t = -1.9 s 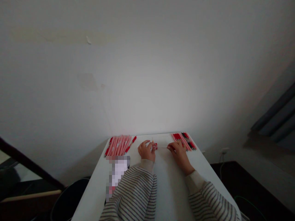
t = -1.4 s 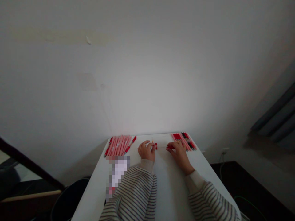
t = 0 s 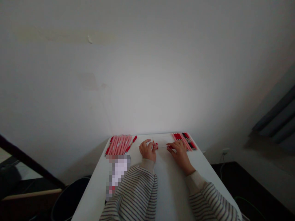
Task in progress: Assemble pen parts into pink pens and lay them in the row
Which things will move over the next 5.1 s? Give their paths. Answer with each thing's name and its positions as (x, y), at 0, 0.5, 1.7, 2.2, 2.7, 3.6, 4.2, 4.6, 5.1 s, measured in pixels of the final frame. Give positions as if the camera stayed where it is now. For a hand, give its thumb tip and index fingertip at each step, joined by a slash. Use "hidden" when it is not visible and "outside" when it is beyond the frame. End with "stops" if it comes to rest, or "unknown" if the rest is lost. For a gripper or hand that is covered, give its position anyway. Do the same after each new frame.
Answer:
clear pen barrel with red clip: (166, 147) (166, 147) (170, 146) (170, 145) (170, 146) (168, 147) (167, 147) (167, 147) (170, 142)
red rubber grip sleeve: (156, 144) (156, 144) (156, 146) (155, 143) (156, 144) (159, 145) (160, 146) (161, 145) (166, 137)

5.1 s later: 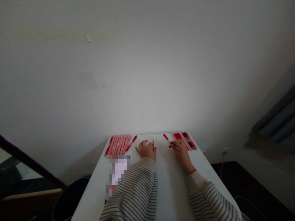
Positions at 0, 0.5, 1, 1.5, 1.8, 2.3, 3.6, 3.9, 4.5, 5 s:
red rubber grip sleeve: (165, 137) (164, 138) (164, 139) (165, 138) (166, 139) (166, 140) (164, 144) (163, 145) stops
left hand: (154, 149)/(153, 146) (153, 149)/(152, 148) (152, 148)/(153, 148) (149, 145)/(150, 144) (145, 142)/(146, 142) (145, 141)/(146, 142) (149, 143)/(150, 144) (153, 144)/(153, 145) stops

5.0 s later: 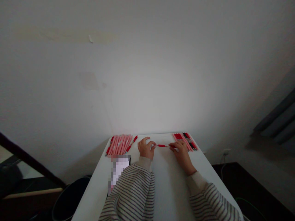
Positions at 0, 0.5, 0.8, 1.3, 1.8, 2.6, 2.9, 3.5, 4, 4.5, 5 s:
small metal spring: hidden hidden hidden (151, 147) (151, 146) (152, 144) (153, 144) (154, 145) (156, 146) stops

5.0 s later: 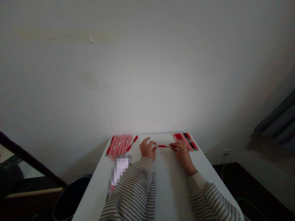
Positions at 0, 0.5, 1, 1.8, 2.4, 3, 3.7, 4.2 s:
silver pen tip cone: hidden hidden (150, 145) (155, 145) (156, 146) stops
left hand: (155, 147)/(155, 145) (150, 145)/(151, 144) (148, 147)/(150, 144) (154, 144)/(153, 145) (156, 144)/(154, 146) (157, 144)/(155, 147) stops

